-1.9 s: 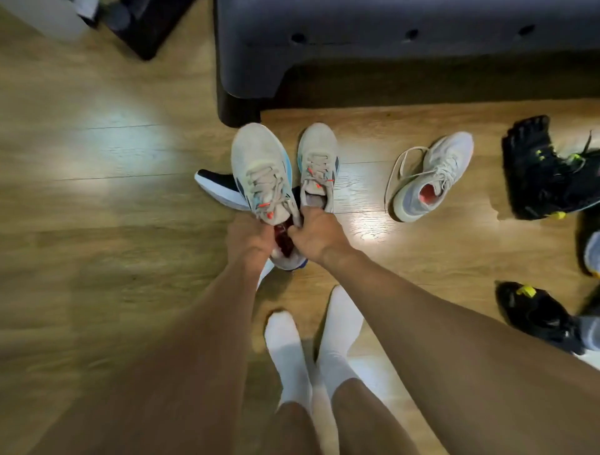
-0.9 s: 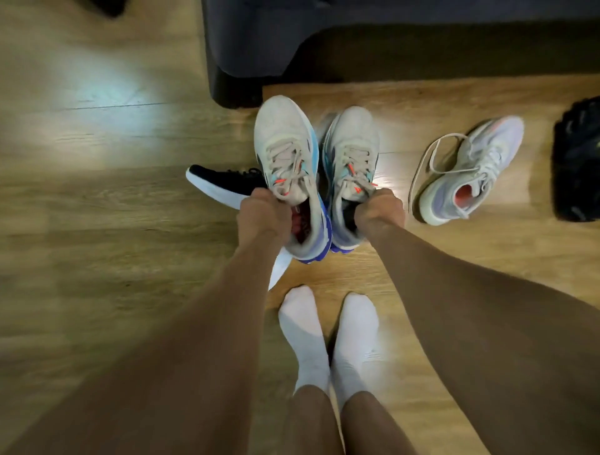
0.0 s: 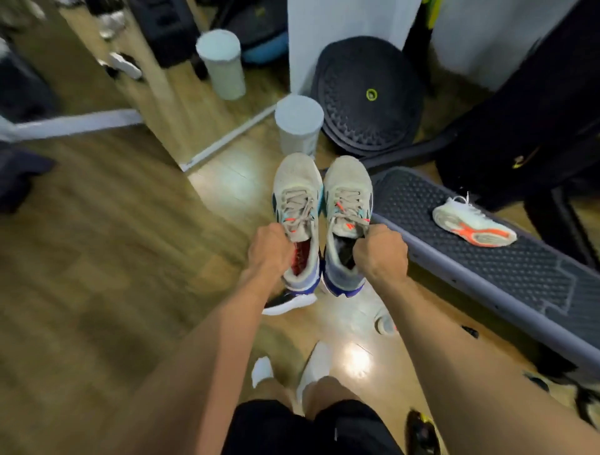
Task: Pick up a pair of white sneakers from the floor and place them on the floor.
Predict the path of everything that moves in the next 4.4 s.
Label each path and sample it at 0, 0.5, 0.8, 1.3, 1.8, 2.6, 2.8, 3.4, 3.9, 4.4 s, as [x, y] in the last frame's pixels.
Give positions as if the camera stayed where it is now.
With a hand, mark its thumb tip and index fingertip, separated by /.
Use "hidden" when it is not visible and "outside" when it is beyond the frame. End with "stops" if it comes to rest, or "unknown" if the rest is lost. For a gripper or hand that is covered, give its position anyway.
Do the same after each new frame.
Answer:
white sneaker with blue heel and red insole: [298, 220] outside outside outside outside outside outside outside outside outside
white sneaker with blue heel and dark insole: [346, 223] [54, 282] outside outside outside outside outside outside outside outside
left hand: [281, 236]/[282, 237] outside outside outside outside outside outside outside outside outside
right hand: [366, 239]/[368, 235] [100, 287]/[116, 278] outside outside outside outside outside outside outside outside

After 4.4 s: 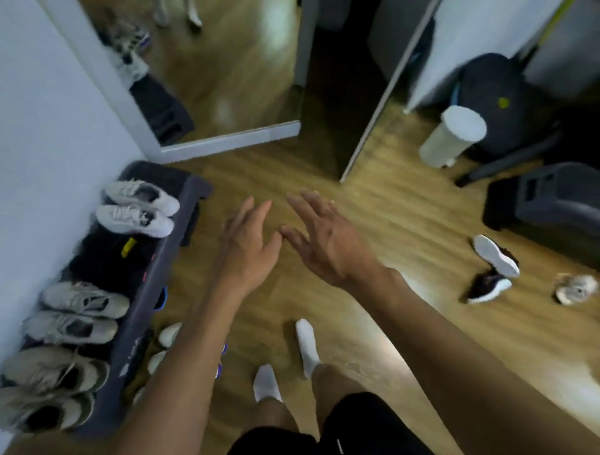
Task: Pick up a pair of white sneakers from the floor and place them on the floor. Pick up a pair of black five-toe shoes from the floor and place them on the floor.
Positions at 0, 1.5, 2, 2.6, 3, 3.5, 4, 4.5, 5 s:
left hand: [277, 226]/[270, 194] outside outside outside outside outside outside outside outside/[596, 360]
right hand: [283, 227]/[289, 193] outside outside outside outside outside outside outside outside/[599, 377]

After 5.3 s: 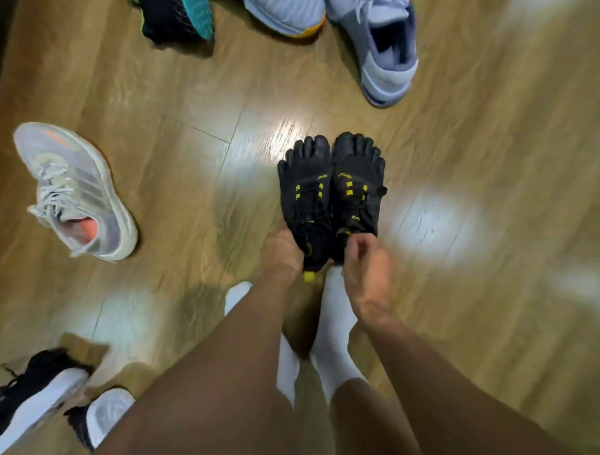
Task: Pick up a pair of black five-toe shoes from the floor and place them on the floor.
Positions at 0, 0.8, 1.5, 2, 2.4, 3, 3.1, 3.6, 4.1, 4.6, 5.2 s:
black five-toe shoe: [356, 195] [394, 187] hidden hidden hidden hidden hidden hidden outside outside outside
black five-toe shoe: [307, 202] [229, 212] hidden hidden hidden hidden hidden hidden outside outside outside
left hand: [292, 246]/[289, 229] [165, 297]/[183, 271] unknown
right hand: [354, 240]/[349, 242] [438, 284]/[400, 263] unknown

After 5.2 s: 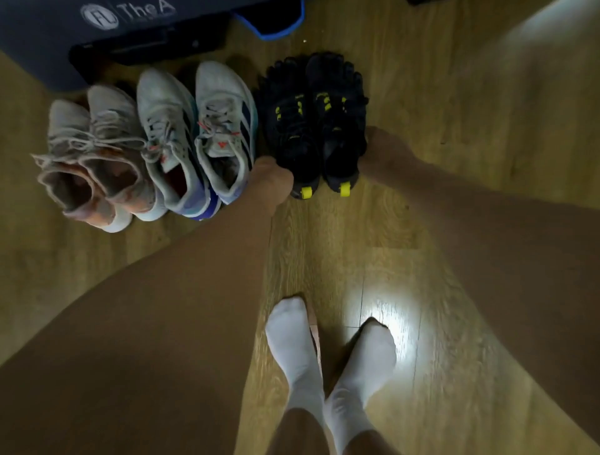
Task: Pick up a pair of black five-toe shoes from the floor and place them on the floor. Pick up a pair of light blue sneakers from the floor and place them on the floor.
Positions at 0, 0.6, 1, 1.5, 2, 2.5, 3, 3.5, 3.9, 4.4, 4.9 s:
black five-toe shoe: [338, 122] [370, 177] [370, 177] hidden hidden hidden hidden hidden hidden hidden hidden

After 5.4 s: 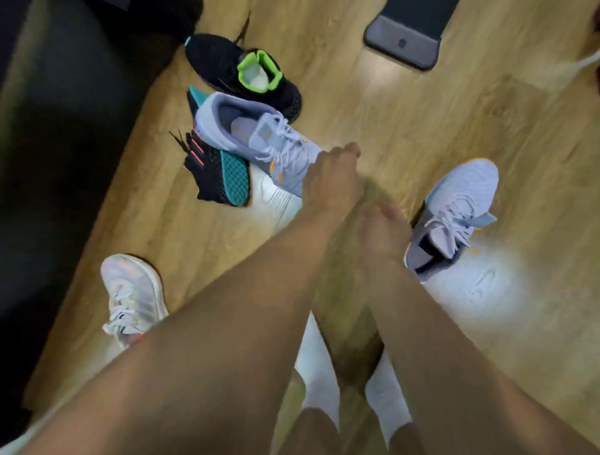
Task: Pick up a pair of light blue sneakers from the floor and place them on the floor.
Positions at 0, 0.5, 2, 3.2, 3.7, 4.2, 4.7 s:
light blue sneaker: [453, 219] [453, 219] [431, 237] hidden hidden hidden hidden
light blue sneaker: [258, 141] [280, 148] [378, 221] hidden hidden hidden hidden
left hand: [343, 171]/[355, 155] [231, 111]/[228, 92] [357, 243]/[346, 243] unknown
right hand: [369, 208]/[366, 203] [231, 139]/[229, 149] [447, 275]/[448, 269] unknown

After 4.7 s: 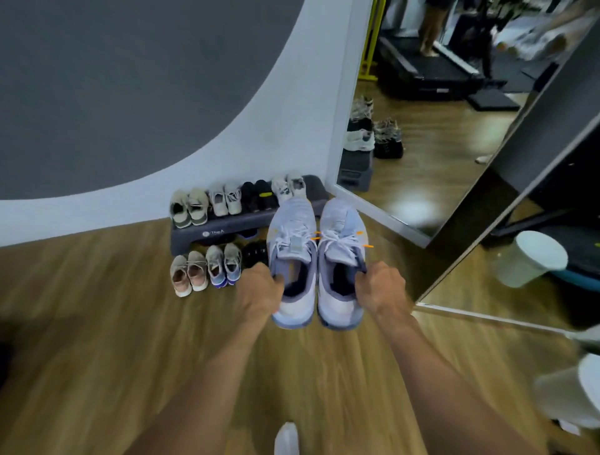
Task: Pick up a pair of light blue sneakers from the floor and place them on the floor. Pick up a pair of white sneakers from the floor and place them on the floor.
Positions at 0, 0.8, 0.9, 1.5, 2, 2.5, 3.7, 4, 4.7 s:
light blue sneaker: [341, 263] [318, 205] [316, 212] [305, 241] [302, 241] [313, 187] hidden hidden hidden
light blue sneaker: [292, 262] [295, 213] [294, 218] [288, 249] [287, 247] [304, 189] hidden hidden hidden
left hand: [278, 275]/[270, 287] [289, 217]/[286, 222] [287, 223]/[287, 225] [285, 253]/[282, 257] [287, 252]/[283, 255] [319, 172]/[318, 170] [450, 326]/[502, 342] outside unknown
right hand: [365, 272]/[365, 273] [330, 211]/[333, 215] [327, 216]/[329, 219] [313, 243]/[315, 245] [310, 247]/[311, 248] [325, 162]/[331, 170] [439, 335]/[487, 384] outside unknown

